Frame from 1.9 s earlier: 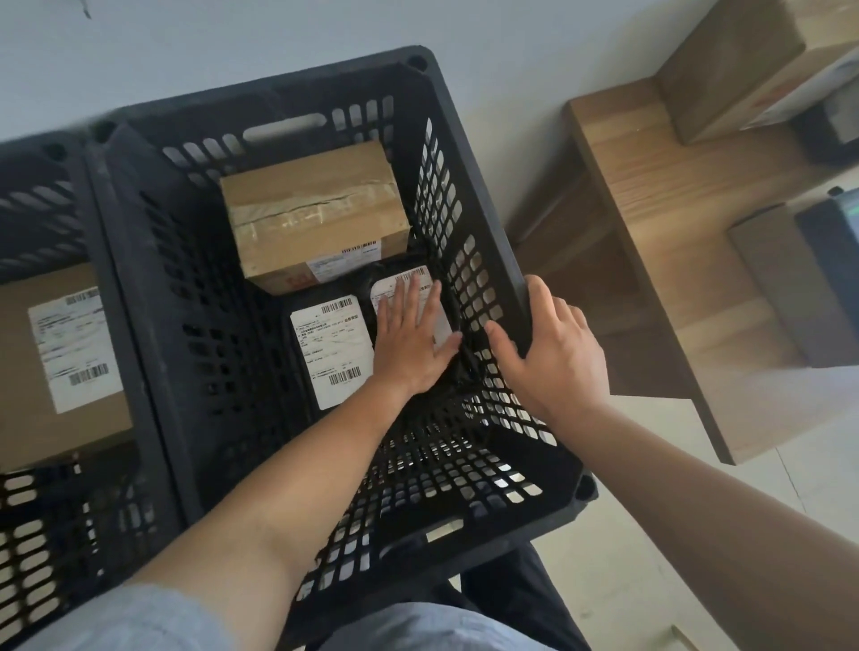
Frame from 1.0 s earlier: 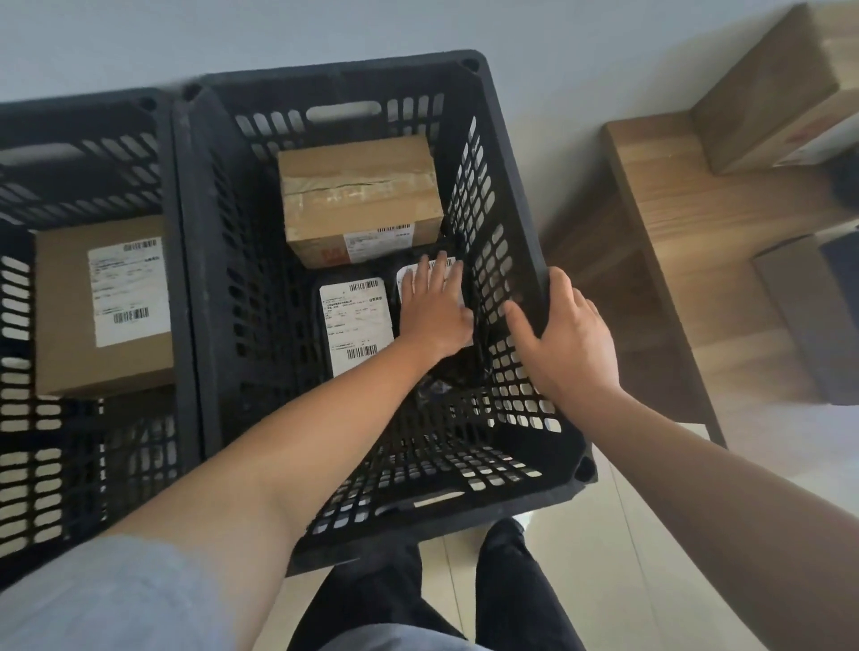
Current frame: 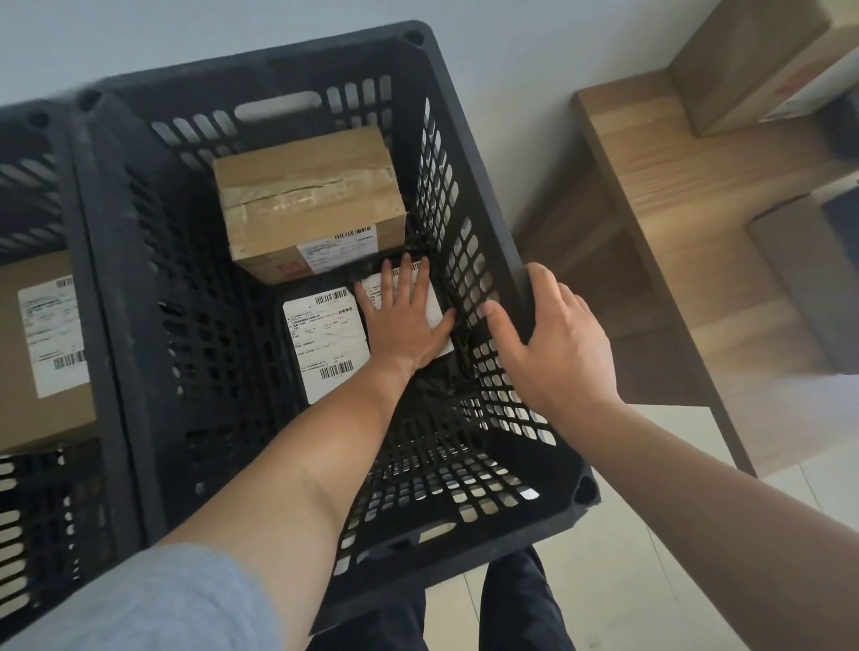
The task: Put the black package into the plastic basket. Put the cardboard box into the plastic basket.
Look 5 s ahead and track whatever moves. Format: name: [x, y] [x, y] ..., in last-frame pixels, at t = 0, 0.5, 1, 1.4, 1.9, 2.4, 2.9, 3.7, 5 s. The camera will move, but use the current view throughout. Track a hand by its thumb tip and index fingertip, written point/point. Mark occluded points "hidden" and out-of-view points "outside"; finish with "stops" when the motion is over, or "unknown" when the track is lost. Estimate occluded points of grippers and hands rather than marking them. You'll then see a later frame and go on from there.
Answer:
large square cardboard box: [808, 282] [808, 282] [808, 282] [808, 282] [808, 282] [808, 282] [808, 282] [802, 266] outside
small black box with green accents: [846, 228] [846, 228] [846, 228] [846, 228] [846, 228] [846, 228] outside [808, 359] outside
left hand: [453, 305]/[419, 259] [418, 331]/[421, 319] [821, 459]/outside outside outside outside outside outside/[844, 360] outside
right hand: [491, 303]/[520, 278] [510, 293]/[532, 263] outside outside outside outside outside outside outside

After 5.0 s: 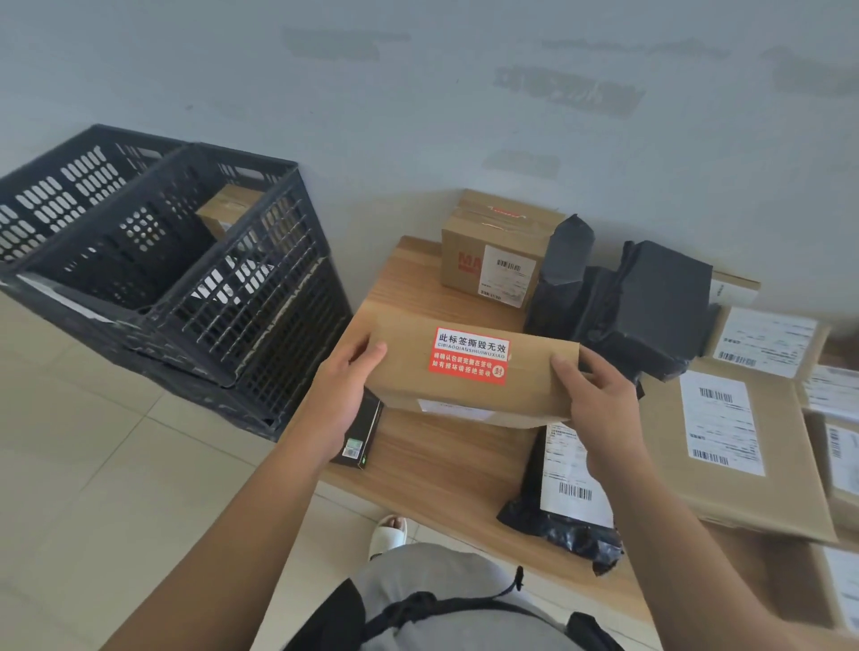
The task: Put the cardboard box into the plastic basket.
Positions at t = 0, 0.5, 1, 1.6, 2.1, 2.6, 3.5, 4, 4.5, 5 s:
large square cardboard box: [467, 369] [461, 409] [474, 403] [605, 310] [573, 340] [568, 361] [241, 465] outside outside outside
left hand: [384, 345]/[391, 334] [376, 370]/[387, 374] [366, 374]/[331, 360] [553, 408]/[496, 327] [509, 426]/[454, 290] [475, 420]/[461, 321] outside outside outside outside
right hand: [560, 352]/[561, 341] [516, 383]/[544, 333] [464, 408]/[482, 333] [701, 423]/[671, 395] [809, 425]/[810, 356] [773, 457]/[769, 401] [324, 491]/[296, 480] outside outside outside

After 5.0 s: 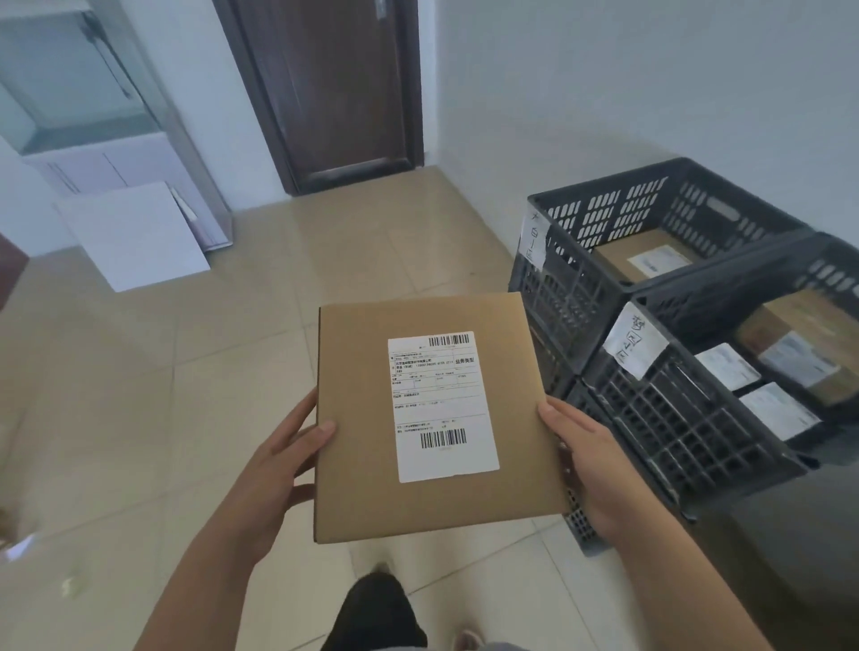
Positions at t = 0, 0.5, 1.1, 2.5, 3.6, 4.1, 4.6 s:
large square cardboard box: [435, 416] [425, 235] [536, 150] [662, 221] [664, 229] [656, 227] [656, 227]
left hand: [331, 420]/[330, 382] [357, 222]/[366, 200] [482, 135]/[489, 128] [609, 185]/[611, 183] [608, 191]/[610, 189] [620, 176]/[633, 164] [636, 220]/[643, 220]
right hand: [541, 402]/[528, 392] [503, 243]/[494, 239] [588, 164]/[596, 209] [635, 236]/[632, 243] [635, 238]/[633, 256] [633, 216]/[627, 231] [628, 248]/[634, 255]

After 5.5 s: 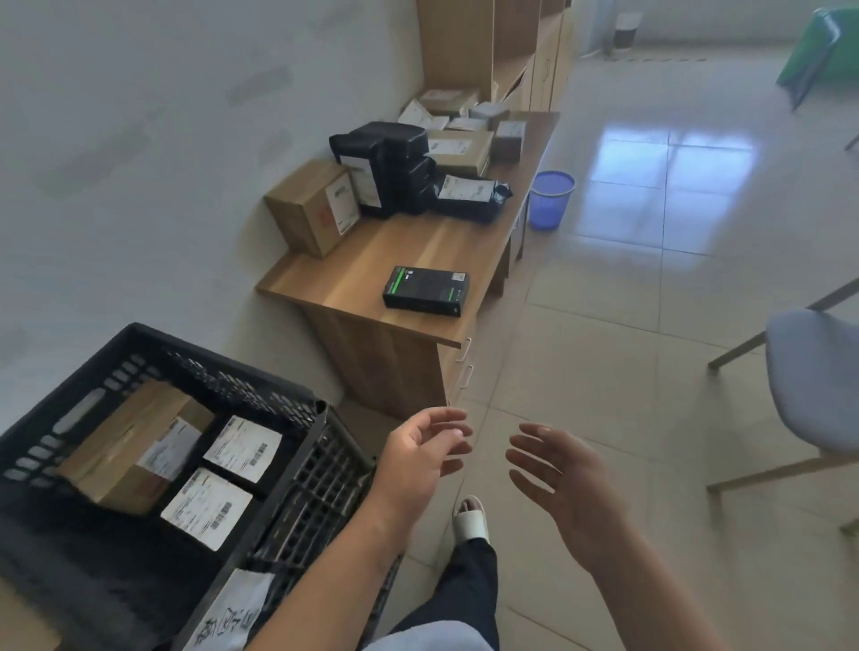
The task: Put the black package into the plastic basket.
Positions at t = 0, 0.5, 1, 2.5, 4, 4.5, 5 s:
small black box with green accents: [427, 290] [427, 290] [427, 290] [376, 230] [395, 187] [397, 184] [425, 211]
left hand: [453, 434]/[466, 421] [472, 251]/[480, 246] [417, 218]/[420, 210] [347, 209]/[336, 221] [363, 185]/[364, 187] [378, 153]/[364, 163] [417, 187]/[403, 192]
right hand: [537, 434]/[519, 432] [547, 229]/[531, 232] [462, 177]/[454, 184] [387, 237]/[374, 196] [398, 153]/[380, 177] [417, 146]/[403, 155] [438, 179]/[424, 184]

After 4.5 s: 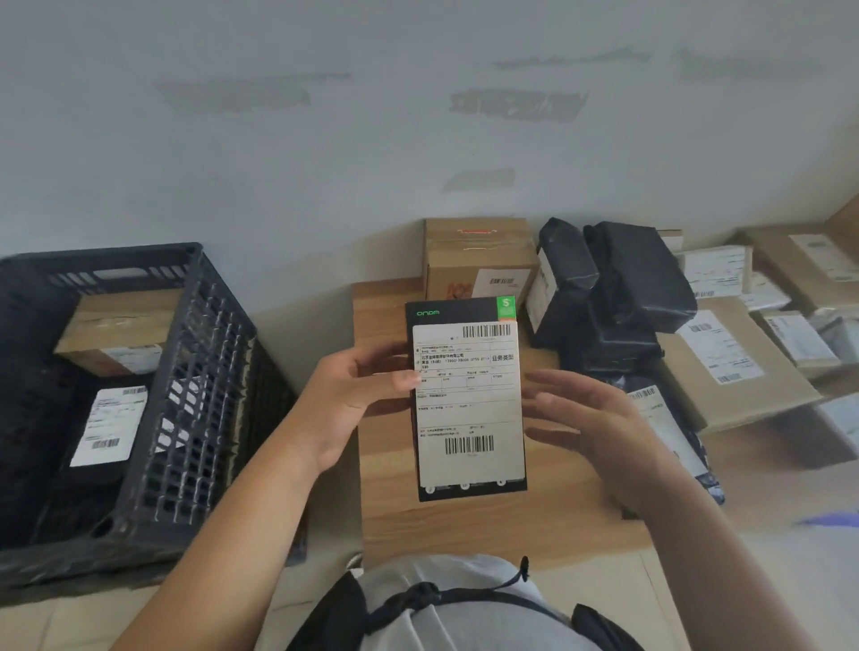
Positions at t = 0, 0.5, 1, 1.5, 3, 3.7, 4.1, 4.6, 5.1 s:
small black box with green accents: [467, 399] [468, 476] [492, 525] outside outside outside [35, 431] [167, 407] [172, 405]
left hand: [423, 373]/[428, 347] [418, 475]/[411, 446] [449, 571]/[420, 517] outside outside outside outside/[4, 419] [137, 418]/[152, 403] [177, 445]/[187, 384]
right hand: [536, 395]/[522, 372] [517, 464]/[488, 445] [543, 507]/[515, 491] outside outside [4, 450]/[26, 421] [127, 418]/[180, 378] [141, 414]/[184, 376] [142, 409]/[189, 373]

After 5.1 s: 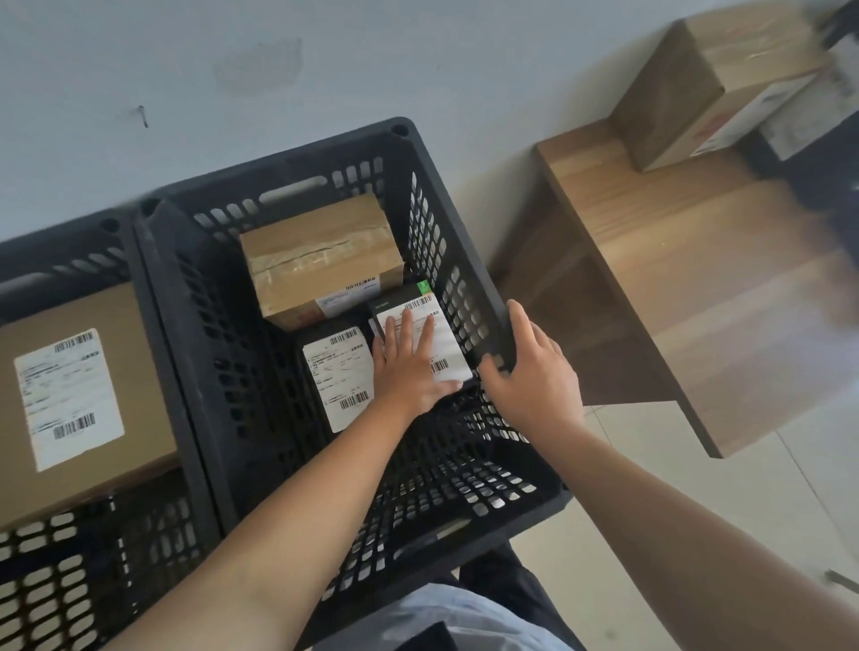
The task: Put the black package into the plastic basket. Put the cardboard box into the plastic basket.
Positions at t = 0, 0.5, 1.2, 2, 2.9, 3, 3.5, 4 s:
cardboard box with red lettering: [718, 87] [718, 87] [718, 87] [718, 87] [728, 99] [731, 100] [789, 124] outside
left hand: [460, 380]/[426, 313] [456, 382]/[427, 313] [473, 355]/[489, 343] [701, 250]/[689, 229] [753, 117]/[712, 57] [756, 123]/[726, 44] outside/[741, 112] outside
right hand: [488, 352]/[513, 298] [485, 348]/[514, 294] [569, 338]/[594, 307] [777, 285]/[783, 270] [832, 279]/[826, 268] [829, 279]/[820, 269] outside/[829, 260] outside

